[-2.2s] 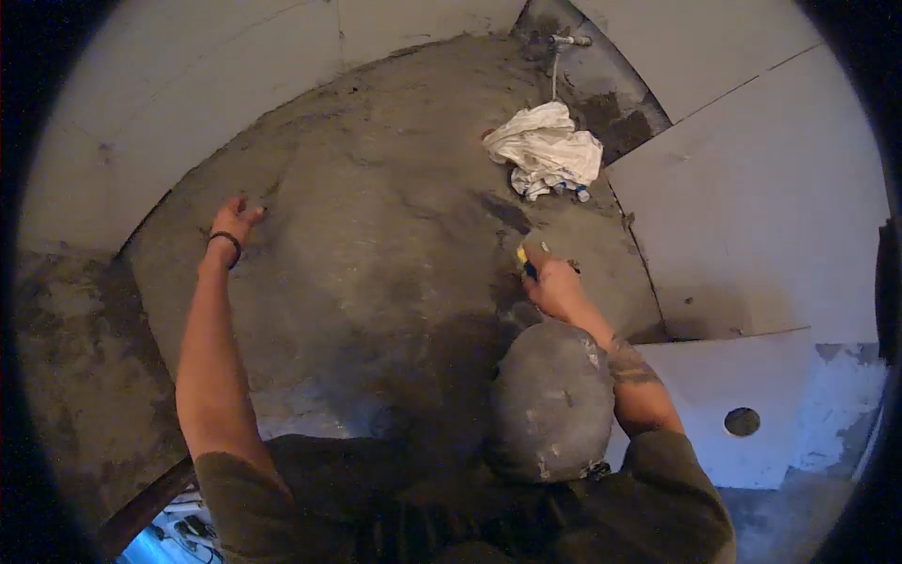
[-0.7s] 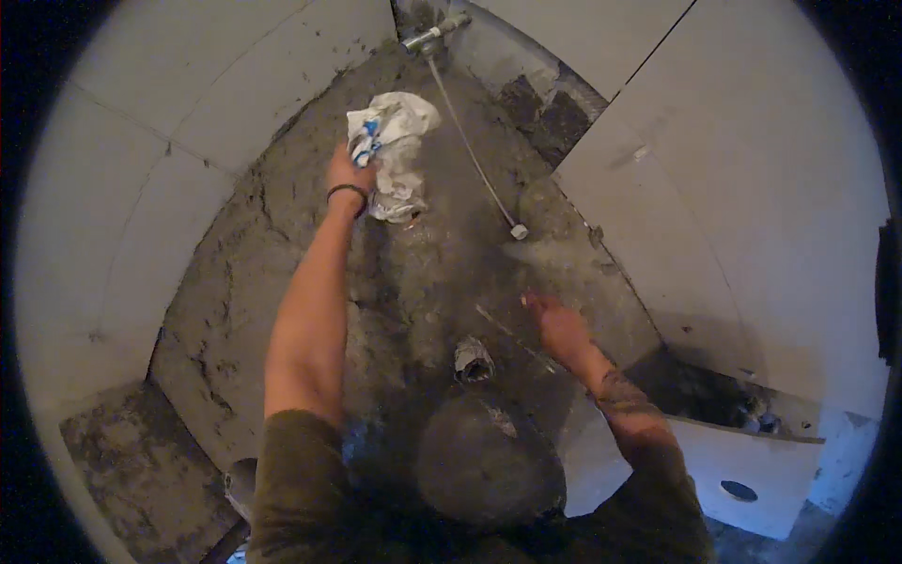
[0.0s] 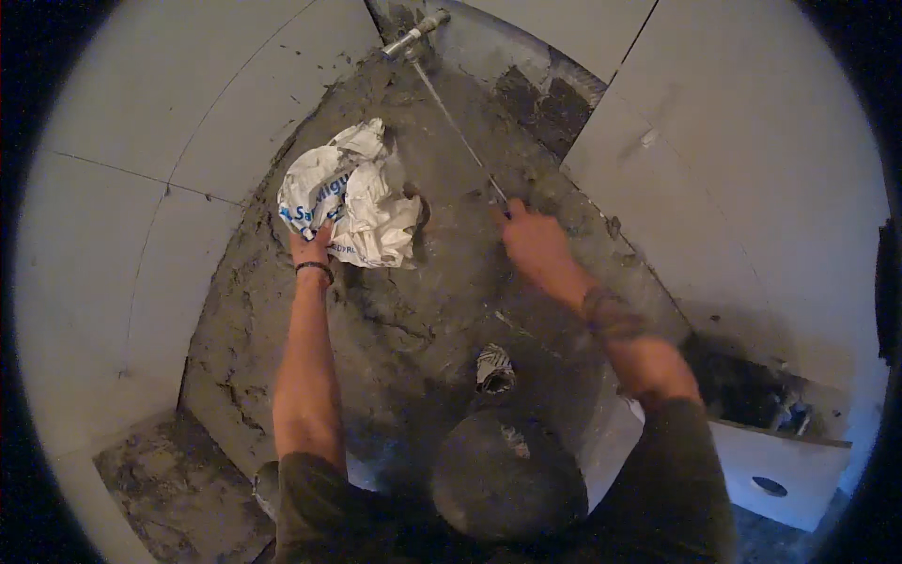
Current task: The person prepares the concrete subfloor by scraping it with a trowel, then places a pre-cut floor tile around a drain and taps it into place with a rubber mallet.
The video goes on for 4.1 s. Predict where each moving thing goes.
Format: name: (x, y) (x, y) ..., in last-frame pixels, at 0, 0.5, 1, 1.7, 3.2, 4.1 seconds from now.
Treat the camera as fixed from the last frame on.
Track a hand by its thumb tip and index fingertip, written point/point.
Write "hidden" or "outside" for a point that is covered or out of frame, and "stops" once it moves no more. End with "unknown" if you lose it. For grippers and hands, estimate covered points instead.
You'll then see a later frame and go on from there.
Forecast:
trowel with yellow and blue handle: (498, 210) (518, 261) (593, 330) (550, 266) (463, 112) (486, 123)
braided metal water hose: (458, 133) (458, 133) (424, 133) (411, 126) (332, 165) (335, 157)
left hand: (333, 219)/(313, 206) (329, 219)/(315, 212) (484, 261)/(488, 235) (340, 151)/(337, 129) (225, 202)/(219, 186) (200, 187)/(197, 172)
right hand: (526, 239)/(511, 213) (556, 297)/(533, 269) (588, 377)/(599, 340) (571, 313)/(567, 283) (474, 136)/(478, 123) (510, 173)/(498, 145)

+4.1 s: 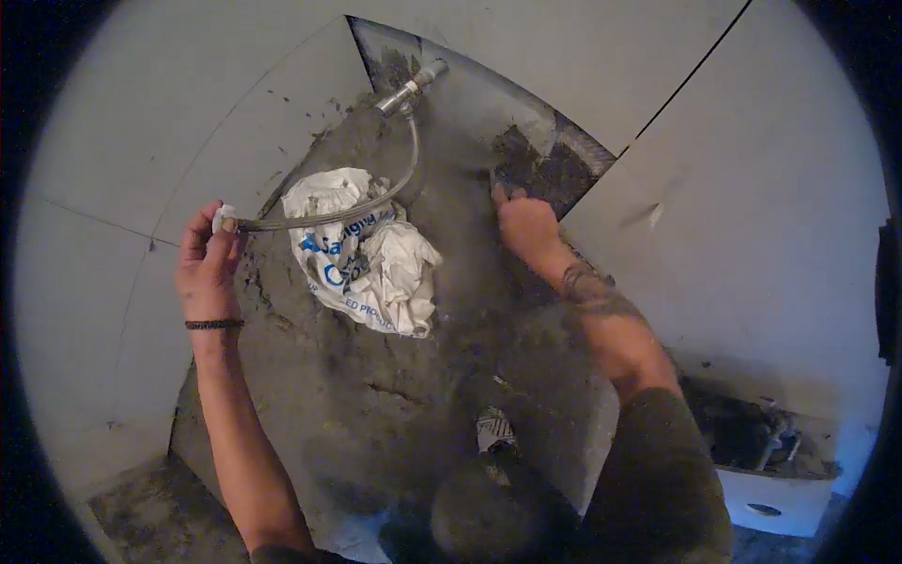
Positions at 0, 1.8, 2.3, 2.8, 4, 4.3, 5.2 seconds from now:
white plastic bag with blue print: (364, 254) (364, 254) (364, 254) (364, 254) (335, 233) (327, 218) (358, 225)
trowel with yellow and blue handle: (496, 183) (475, 244) (454, 166) (521, 241) (538, 353) (515, 347) (511, 388)
braided metal water hose: (359, 209) (304, 198) (328, 197) (353, 203) (441, 227) stops
left hand: (222, 226)/(216, 208) (175, 154)/(175, 143) (188, 151)/(191, 140) (212, 195)/(210, 180) (408, 310)/(413, 287) (374, 301)/(386, 282) (275, 359)/(228, 305)
right hand: (517, 232)/(505, 204) (503, 277)/(502, 262) (475, 213)/(470, 202) (560, 281)/(537, 258) (555, 391)/(527, 369) (545, 388)/(521, 361) (555, 408)/(524, 380)

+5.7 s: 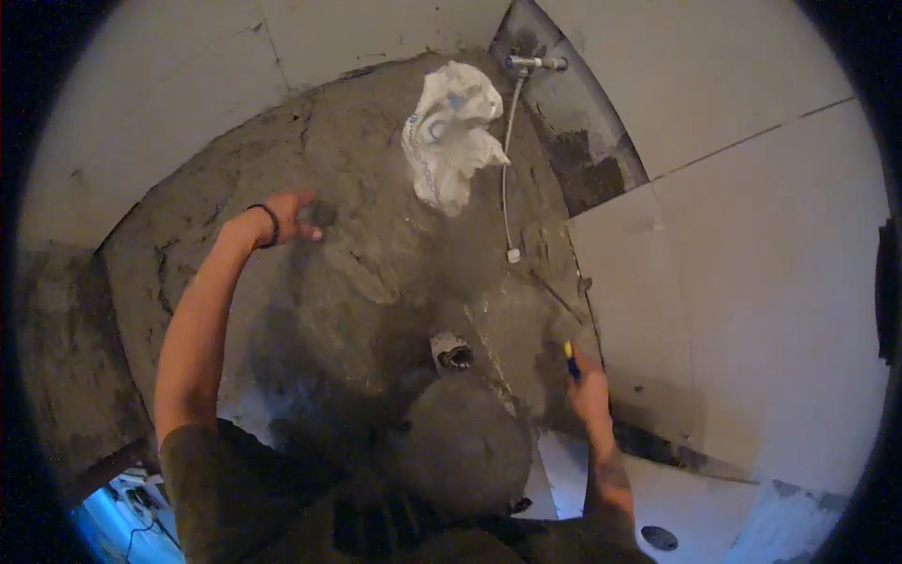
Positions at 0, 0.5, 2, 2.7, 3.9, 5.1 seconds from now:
white plastic bag with blue print: (452, 134) (452, 134) (452, 134) (452, 134) (452, 134) (444, 113)
trowel with yellow and blue handle: (567, 343) (512, 309) hidden (534, 408) stops
white floor tile with round hole: (676, 515) (676, 515) (676, 515) (676, 515) (683, 539) (618, 529)
left hand: (315, 234)/(314, 193) (296, 242)/(297, 203) (147, 312)/(143, 305) (166, 241)/(164, 229) (700, 457)/(655, 465) (383, 120)/(363, 111)
right hand: (570, 373)/(573, 341) (510, 330)/(514, 304) (589, 246)/(594, 235) (516, 347)/(522, 327) outside outside

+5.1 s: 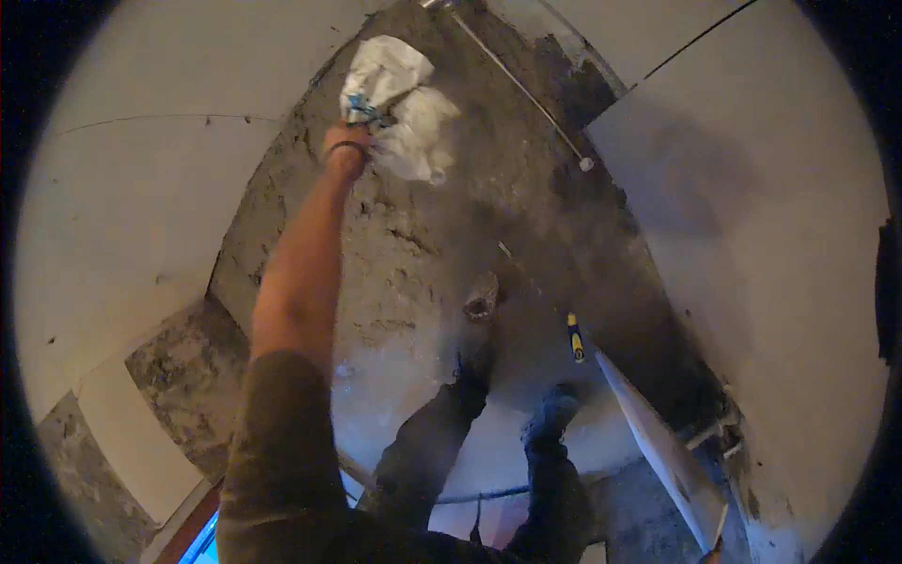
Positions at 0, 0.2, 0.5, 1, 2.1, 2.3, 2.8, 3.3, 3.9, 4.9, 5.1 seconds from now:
white plastic bag with blue print: (397, 110) (319, 148) (311, 376) (246, 382) (272, 529) (355, 524) (398, 410) stops
white floor tile with round hole: (662, 451) (660, 449) (666, 433) (666, 394) (640, 315) (677, 293) (680, 304) (637, 326) (608, 344) (539, 262) (513, 230)
left hand: (360, 133)/(344, 131) (268, 180)/(264, 176) (263, 434)/(255, 418) (185, 470)/(175, 455) outside (339, 544)/(321, 543) (561, 307)/(538, 292) (658, 265)/(648, 268) (623, 292)/(610, 287) (400, 335)/(404, 333) (349, 308)/(358, 303)
right hand: (709, 520)/(706, 521) (707, 522)/(703, 522) (710, 514)/(707, 513) (715, 485)/(713, 480) (691, 339)/(689, 328) (720, 326)/(719, 326) (742, 347)/(737, 351) (707, 388)/(706, 382) (682, 413)/(674, 417) (693, 245)/(703, 262) (686, 191)/(695, 208)

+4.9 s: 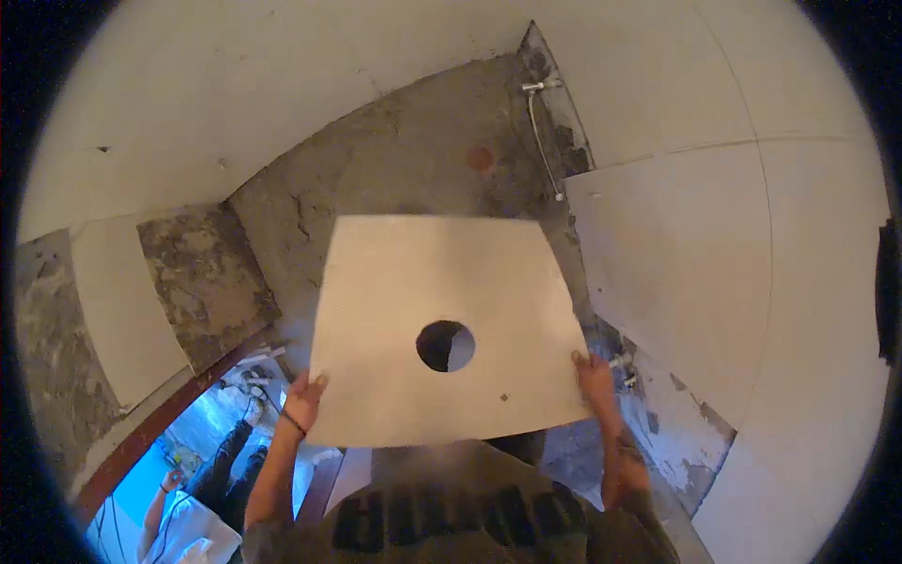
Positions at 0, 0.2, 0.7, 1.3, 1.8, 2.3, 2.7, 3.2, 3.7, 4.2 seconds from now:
white floor tile with round hole: (448, 324) (408, 291) (395, 224) (357, 216) (306, 258) (279, 271) (337, 233) (398, 209) (443, 178) (444, 155)
left hand: (323, 388)/(325, 384) (286, 363)/(292, 356) (309, 322)/(318, 337) (334, 406)/(343, 408) (316, 417)/(327, 414) (301, 423)/(307, 426) (263, 402)/(278, 384) (288, 274)/(300, 268) (342, 213)/(347, 215) (344, 184)/(349, 182)
right hand: (578, 360)/(585, 370) (580, 330)/(587, 338) (587, 244)/(581, 237) (572, 163)/(542, 168) (486, 130)/(459, 140) (442, 158)/(423, 161) (523, 168)/(514, 179) (517, 199)/(521, 203) (533, 171)/(536, 174) (530, 146)/(528, 151)

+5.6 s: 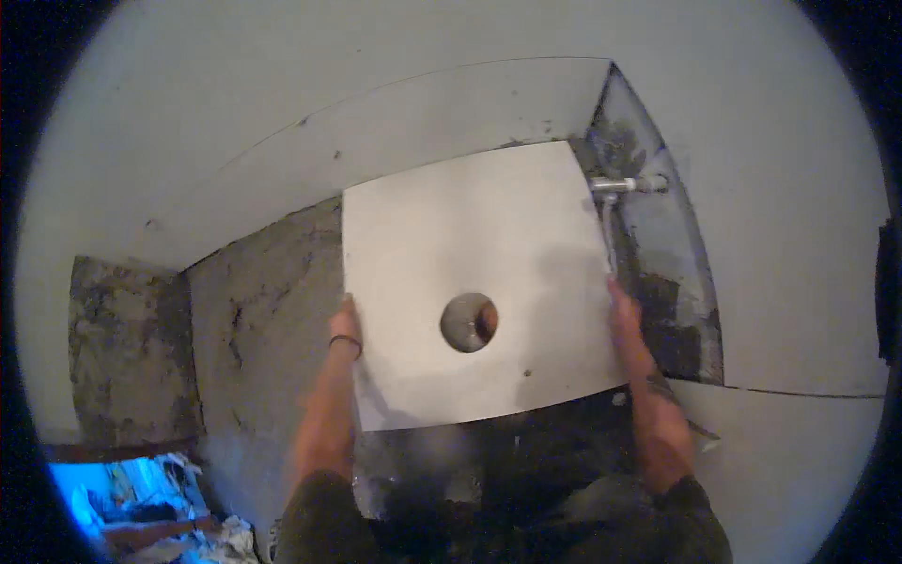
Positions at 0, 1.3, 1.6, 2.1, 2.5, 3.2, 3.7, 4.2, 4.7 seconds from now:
braided metal water hose: (609, 240) (585, 269) (564, 320) stops
white floor tile with round hole: (476, 285) (452, 292) (451, 289) (453, 293) (438, 290) (454, 295) (452, 291) (464, 296) (461, 295)
right hand: (589, 278)/(599, 285) (586, 285)/(593, 279) (555, 320)/(556, 312) (572, 316)/(576, 310) (571, 289)/(582, 289) (573, 292)/(593, 288) (581, 290)/(599, 296) (584, 293)/(603, 289) (588, 298)/(599, 289)

